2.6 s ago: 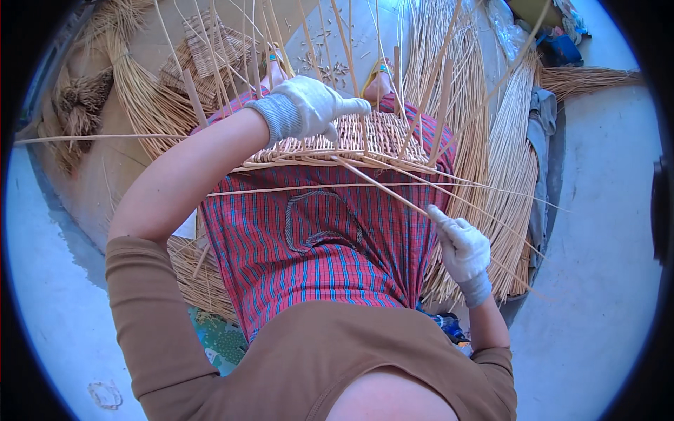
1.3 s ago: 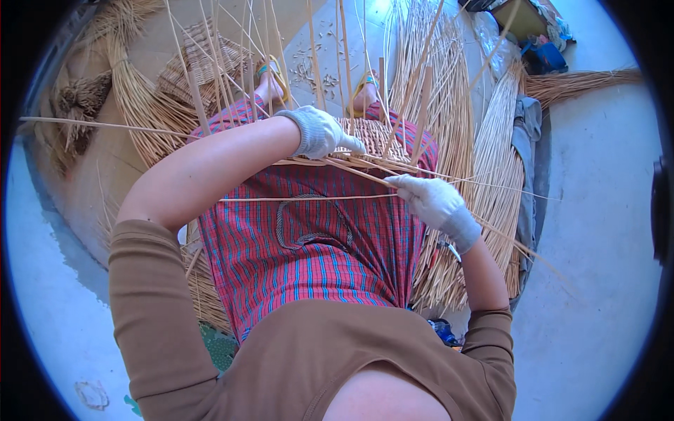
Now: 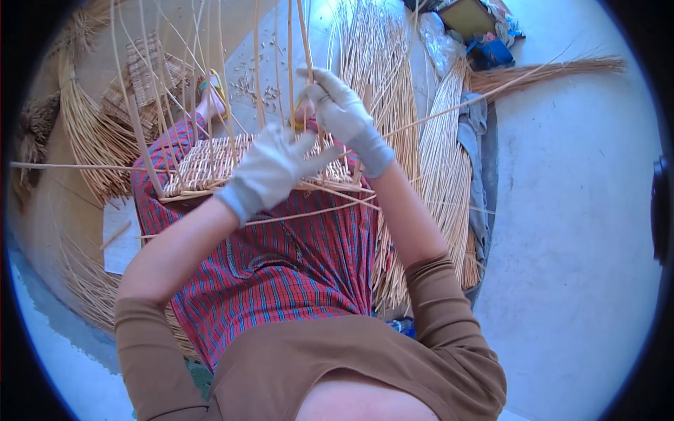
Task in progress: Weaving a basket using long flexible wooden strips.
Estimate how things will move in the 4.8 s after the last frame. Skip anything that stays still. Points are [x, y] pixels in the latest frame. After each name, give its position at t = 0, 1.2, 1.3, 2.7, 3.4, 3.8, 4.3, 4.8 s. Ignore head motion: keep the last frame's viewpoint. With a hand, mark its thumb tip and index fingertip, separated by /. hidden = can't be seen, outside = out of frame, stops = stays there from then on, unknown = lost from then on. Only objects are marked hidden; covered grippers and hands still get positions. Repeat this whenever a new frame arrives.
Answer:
partly woven wicker basket: [253, 163] [272, 164] [271, 161] [265, 151] [291, 134] [294, 131] [255, 146] [300, 181]
left hand: [308, 166]/[333, 147] [290, 137]/[322, 124] [297, 138]/[326, 125] [325, 163]/[322, 145] [335, 171]/[340, 152] [337, 175]/[342, 158] [339, 146]/[329, 137] [340, 291]/[340, 274]
right hand: [307, 91]/[302, 76] [309, 253]/[308, 247] [325, 243]/[318, 233] [339, 171]/[350, 157] [368, 174]/[364, 169] [347, 151]/[344, 83] [347, 152]/[364, 96] [379, 209]/[386, 201]

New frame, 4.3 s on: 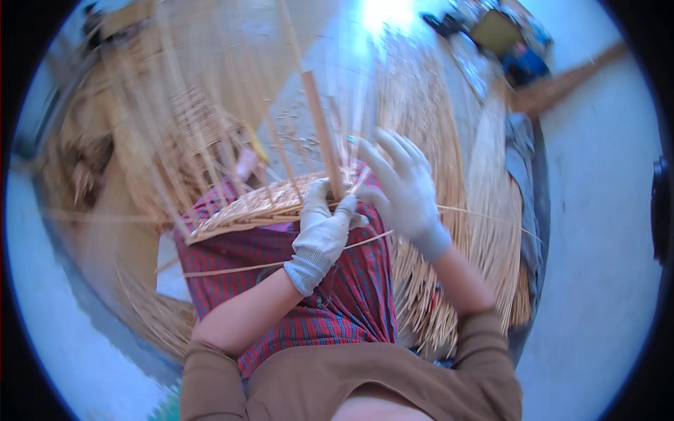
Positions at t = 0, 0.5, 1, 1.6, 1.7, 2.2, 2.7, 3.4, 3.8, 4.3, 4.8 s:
partly woven wicker basket: [276, 200] [315, 232] [310, 204] [270, 212] [279, 210] [281, 206] [276, 210] [284, 209] [292, 206] [299, 201] [257, 210]
left hand: [355, 196]/[348, 187] [340, 336]/[339, 322] [249, 225]/[251, 213] [261, 231]/[250, 224] [267, 230]/[255, 224] [263, 220]/[254, 219] [260, 218]/[246, 222] [259, 216]/[246, 222] [260, 214]/[245, 222] [264, 215]/[251, 225] [255, 220]/[237, 226]
right hand: [365, 202]/[368, 146] [404, 257]/[409, 249] [337, 235]/[338, 208] [295, 186]/[325, 141] [266, 180]/[265, 168] [277, 157]/[276, 157] [229, 183]/[226, 170] [304, 304]/[302, 283] [337, 208]/[378, 183] [317, 171]/[361, 120] [193, 130]/[200, 121]

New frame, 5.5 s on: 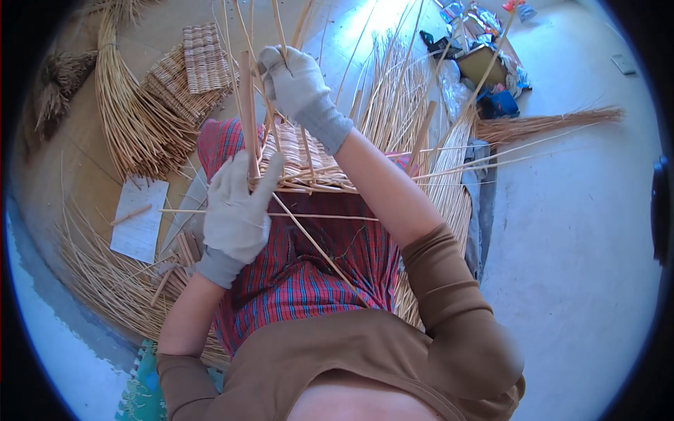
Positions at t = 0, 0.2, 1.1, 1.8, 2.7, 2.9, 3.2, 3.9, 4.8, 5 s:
partly woven wicker basket: [311, 158] [317, 158] [316, 163] [328, 165] [340, 163] [336, 163] [335, 164] [336, 166] [334, 163] [322, 162]
left hand: [260, 202]/[273, 154] [298, 193]/[310, 159] [296, 192]/[306, 159] [295, 196]/[307, 172] [300, 196]/[313, 169] [298, 195]/[311, 167] [300, 195]/[315, 170] [296, 194]/[311, 170] [298, 182]/[317, 171] [293, 193]/[316, 180]
right hand: [264, 52]/[261, 70] [273, 43]/[263, 66] [333, 167]/[353, 170] [367, 214]/[369, 199] [406, 174]/[406, 170] [397, 176]/[401, 171] [395, 221]/[386, 197] [421, 268]/[442, 231] [358, 112]/[376, 92] [295, 91]/[298, 101]

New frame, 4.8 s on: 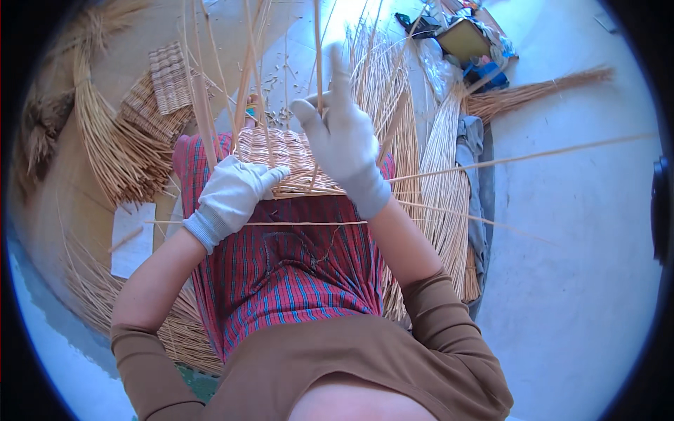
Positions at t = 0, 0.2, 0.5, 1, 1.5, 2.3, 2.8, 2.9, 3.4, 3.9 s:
partly woven wicker basket: [295, 163] [285, 163] [282, 167] [297, 162] [318, 166] [303, 166] [293, 165] [287, 161] [291, 165] [292, 169]
left hand: [265, 188]/[284, 173] [261, 199]/[283, 182] [303, 198]/[311, 168] [297, 197]/[309, 177] [293, 190]/[298, 175] [276, 190]/[287, 169] [269, 183]/[273, 163] [274, 183]/[280, 164] [269, 188]/[270, 167] [269, 190]/[267, 168]
right hand: [308, 104]/[324, 79] [243, 97]/[252, 104] [273, 143]/[261, 118] [354, 229]/[348, 216] [324, 189]/[305, 194] [378, 250]/[370, 246] [356, 271]/[364, 269] [352, 269]/[358, 264] [341, 260]/[345, 264] [398, 264]/[403, 260]

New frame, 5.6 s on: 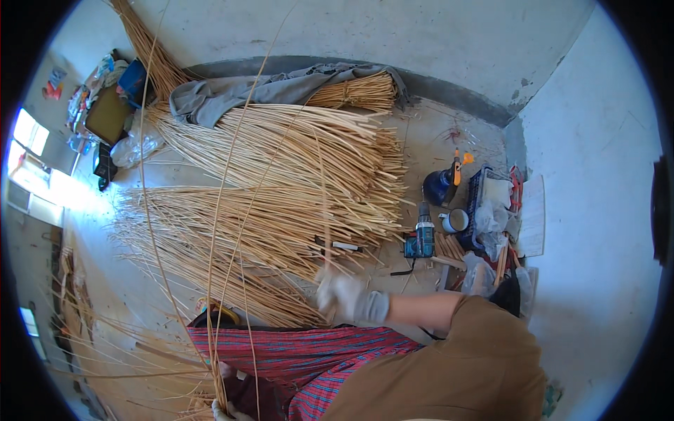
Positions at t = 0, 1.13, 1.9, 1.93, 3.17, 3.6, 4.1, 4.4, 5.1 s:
partly woven wicker basket: [209, 400] [215, 401] [218, 404] [217, 405] [218, 388] [218, 390] [216, 402] [221, 390] [220, 394]
long flexible wooden strip: [324, 205] outside [283, 383] [282, 383] [148, 296] [122, 336] [148, 381] hidden hidden
left hand: [228, 406]/[218, 403] [244, 403]/[228, 399] [254, 405]/[243, 406] [251, 406]/[237, 404] [235, 393]/[227, 387] [235, 390]/[223, 386] [225, 394]/[204, 389] [233, 383]/[199, 377] [230, 382]/[194, 376]
right hand: [323, 268]/[317, 273] outside [269, 387]/[263, 387] [270, 387]/[264, 387] [190, 340]/[165, 308] [166, 382]/[123, 364] [158, 387]/[166, 383] [192, 321]/[172, 305] [230, 379]/[215, 370]

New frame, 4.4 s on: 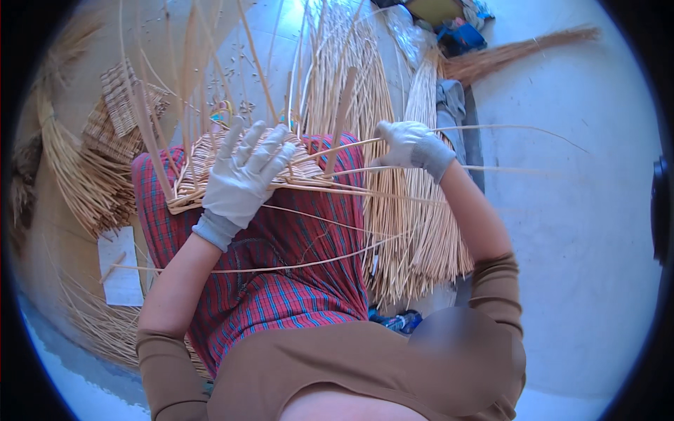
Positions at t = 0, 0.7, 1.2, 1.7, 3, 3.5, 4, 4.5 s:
partly woven wicker basket: [251, 166] [251, 167] [246, 166] [218, 169] [221, 153] [207, 155] [232, 219] [243, 182]
left hand: [268, 186]/[292, 145] [268, 181]/[286, 134] [282, 180]/[274, 137] [258, 167]/[259, 132] [282, 158]/[281, 139] [266, 145]/[256, 140] [276, 294]/[262, 275] [183, 220]/[182, 205]
right hand: [373, 152]/[386, 130] [286, 187]/[301, 168] [353, 146]/[359, 137] [254, 80]/[263, 21] [315, 142]/[294, 100] [268, 130]/[256, 67] [324, 186]/[330, 174] [274, 207]/[270, 188]

